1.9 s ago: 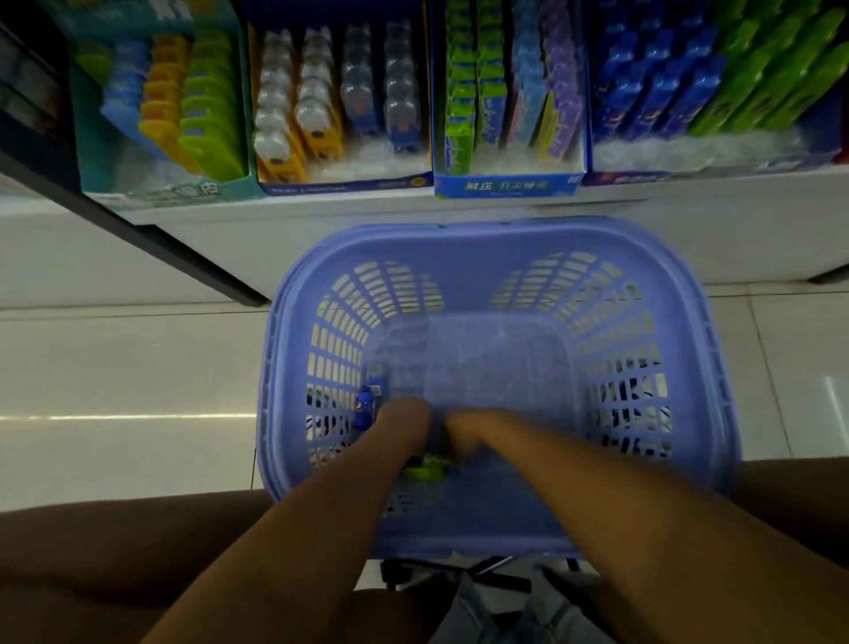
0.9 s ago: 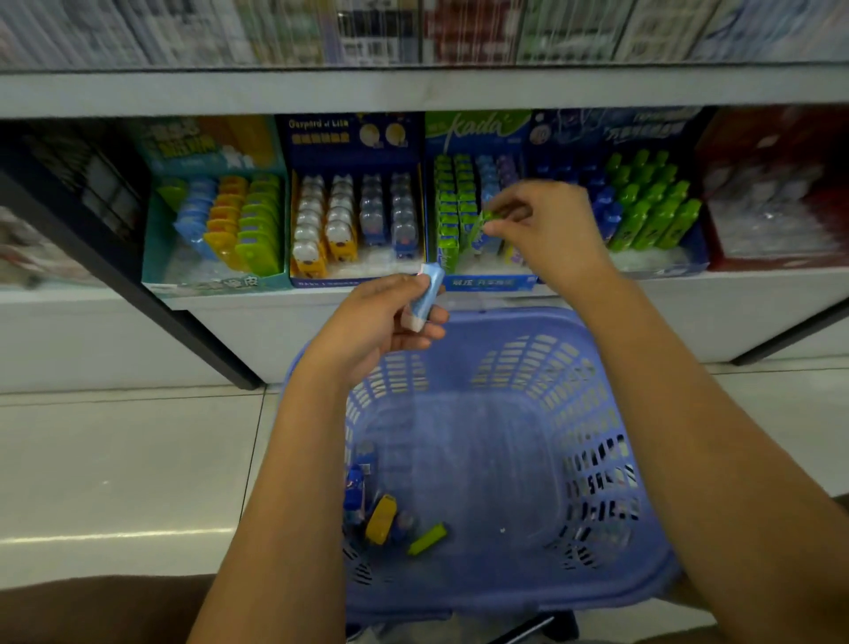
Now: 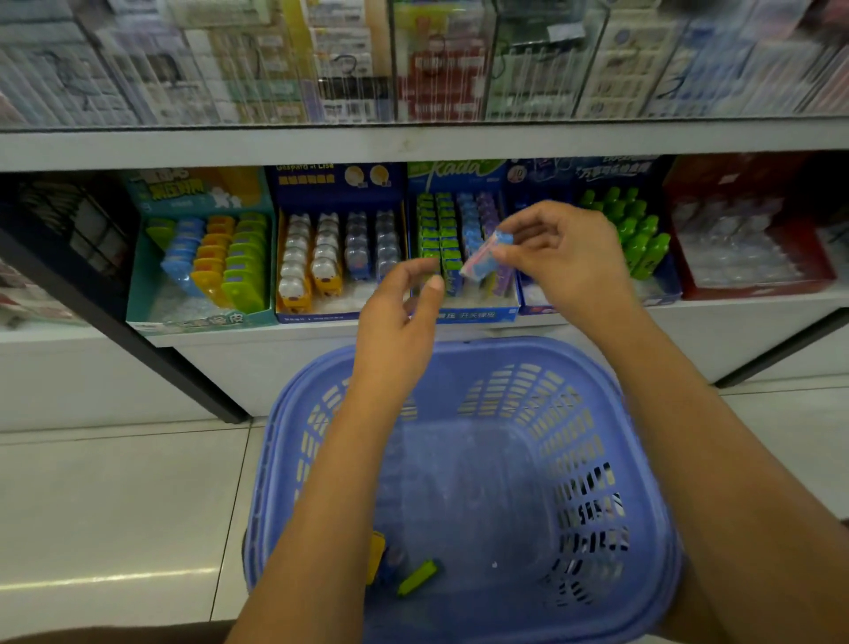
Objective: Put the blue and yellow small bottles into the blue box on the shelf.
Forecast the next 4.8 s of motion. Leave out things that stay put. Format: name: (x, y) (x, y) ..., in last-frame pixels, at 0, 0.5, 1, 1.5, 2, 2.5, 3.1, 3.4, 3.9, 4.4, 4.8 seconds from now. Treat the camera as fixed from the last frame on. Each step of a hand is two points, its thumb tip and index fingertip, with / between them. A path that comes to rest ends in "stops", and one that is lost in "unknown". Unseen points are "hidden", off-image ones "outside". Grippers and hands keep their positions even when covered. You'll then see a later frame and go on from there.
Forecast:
blue and pink Kada eraser pack: (484, 256) (478, 266) (478, 274) stops
lime green small case: (418, 578) (418, 578) (418, 578) (418, 578) (429, 510) (427, 418) (135, 233) (145, 240) (155, 254) stops
yellow small case: (375, 556) (375, 556) (375, 556) (375, 556) (385, 555) (378, 441) (94, 345) (77, 345) (104, 334) (104, 320) (164, 282)
left hand: (435, 278)/(438, 260) (448, 309)/(434, 257) (423, 307)/(429, 285) (380, 542)/(373, 527) (399, 533)/(384, 526) (391, 422)/(391, 434) (128, 301)/(162, 326) (104, 334)/(124, 332) (140, 327)/(142, 319) (134, 316)/(136, 309) (177, 305)/(163, 294)
right hand: (491, 248)/(499, 234) (482, 257)/(481, 241) (475, 275)/(473, 247) (434, 550)/(435, 545) (437, 518)/(445, 521) (441, 398)/(436, 391) (153, 235)/(155, 198) (163, 238)/(147, 213) (151, 231)/(162, 232) (142, 243)/(149, 218) (181, 267)/(177, 248)

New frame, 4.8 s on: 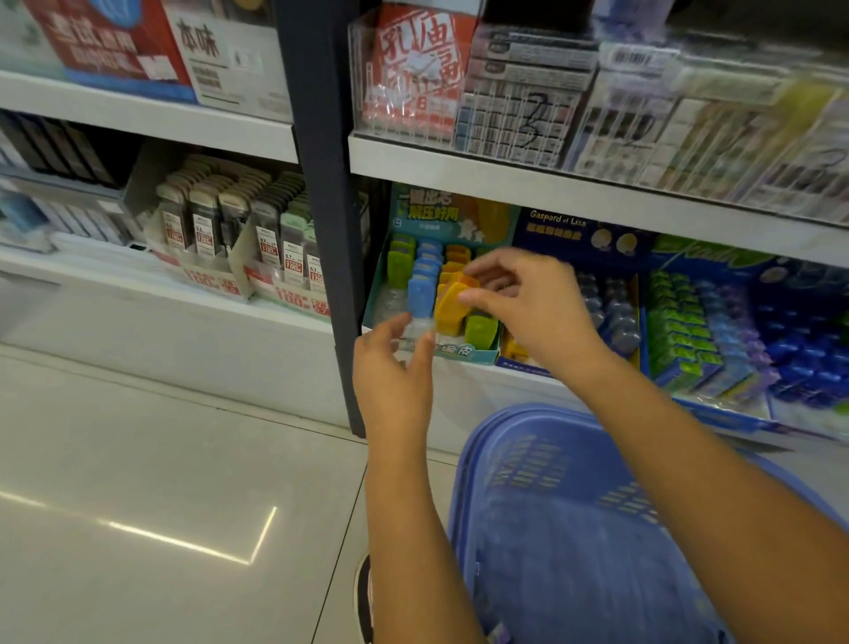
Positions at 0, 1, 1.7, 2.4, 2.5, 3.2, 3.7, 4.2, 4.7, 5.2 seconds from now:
yellow small case: (451, 307) (449, 325) stops
small blue bottle with clear cap: hidden hidden hidden (638, 489) (663, 454) (585, 336) (589, 343) stops
small blue bottle with clear cap: hidden hidden hidden (556, 479) (576, 456) (555, 389) (570, 380) (629, 352) (618, 361) (623, 361)
dark blue mini Pepsi bottle: (470, 585) (470, 585) (470, 585) (470, 585) (470, 585) (470, 585) (470, 585) (470, 585) (470, 585) (486, 569)
left hand: (426, 326)/(408, 310) (474, 368)/(480, 400) (485, 544)/(468, 528) (569, 465)/(581, 474) (590, 430)/(611, 445) (553, 359)/(592, 375) (566, 350)/(586, 361) (602, 371)/(588, 350) (585, 374)/(587, 377) (501, 558)/(487, 552)
right hand: (455, 293)/(457, 275) (509, 381)/(510, 373) (512, 629)/(505, 627) (660, 493)/(647, 468) (700, 452)/(682, 424) (587, 329)/(586, 310) (593, 325)/(589, 321) (634, 345)/(632, 326) (622, 353)/(612, 331) (583, 643)/(565, 617)

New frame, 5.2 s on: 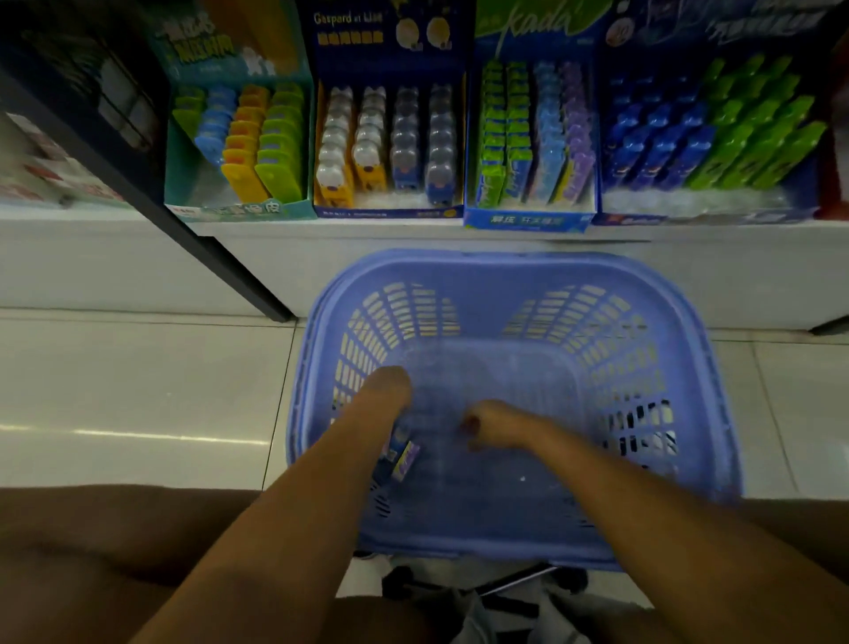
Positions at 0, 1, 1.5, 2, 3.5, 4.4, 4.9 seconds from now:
purple and yellow Kada eraser pack: (406, 461) (417, 463) (482, 315) (578, 180) stops
dark blue mini Pepsi bottle: (388, 403) (400, 372) (431, 330) (457, 249) (639, 176) (626, 186) (626, 186)
blue and pink Kada eraser pack: hidden (387, 440) (387, 440) (387, 440) (387, 440) (387, 440) (420, 421)
left hand: (400, 397)/(394, 395) (423, 352)/(418, 357) (472, 330)/(462, 342) (454, 194)/(489, 236) (542, 246)/(539, 192) (410, 418)/(401, 414) (422, 428)/(408, 430)
right hand: (470, 447)/(463, 431) (419, 448)/(412, 433) (493, 319)/(492, 296) (590, 169)/(597, 156) (656, 158)/(659, 141) (469, 401)/(470, 397) (471, 450)/(462, 438)

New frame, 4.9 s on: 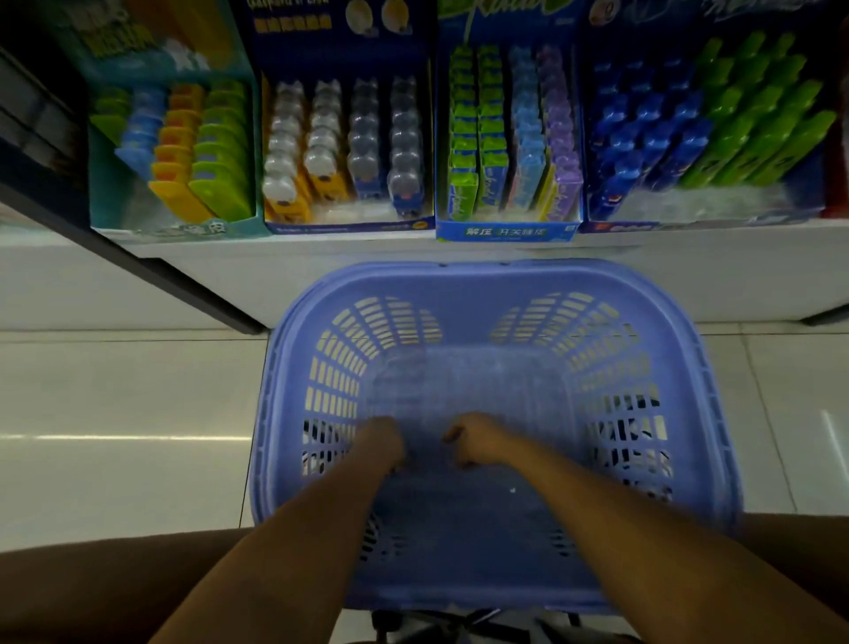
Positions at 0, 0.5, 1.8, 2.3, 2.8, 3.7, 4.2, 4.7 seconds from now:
small blue bottle with clear cap: hidden (458, 416) (362, 191) stops
blue and pink Kada eraser pack: (404, 435) (439, 413) (273, 237) (280, 242) (308, 235) (531, 175) (528, 183) (526, 189)
left hand: (407, 442)/(393, 443) (450, 416)/(445, 424) (249, 234)/(266, 224) (266, 235)/(270, 231) (288, 234)/(294, 220) (494, 272)/(482, 204) (489, 267)/(478, 204) (494, 265)/(478, 199)
right hand: (459, 464)/(450, 450) (448, 412)/(459, 418) (349, 189)/(357, 156) (348, 187)/(370, 169) (362, 181)/(374, 152) (543, 158)/(546, 136) (529, 160)/(531, 134) (522, 180)/(524, 159)

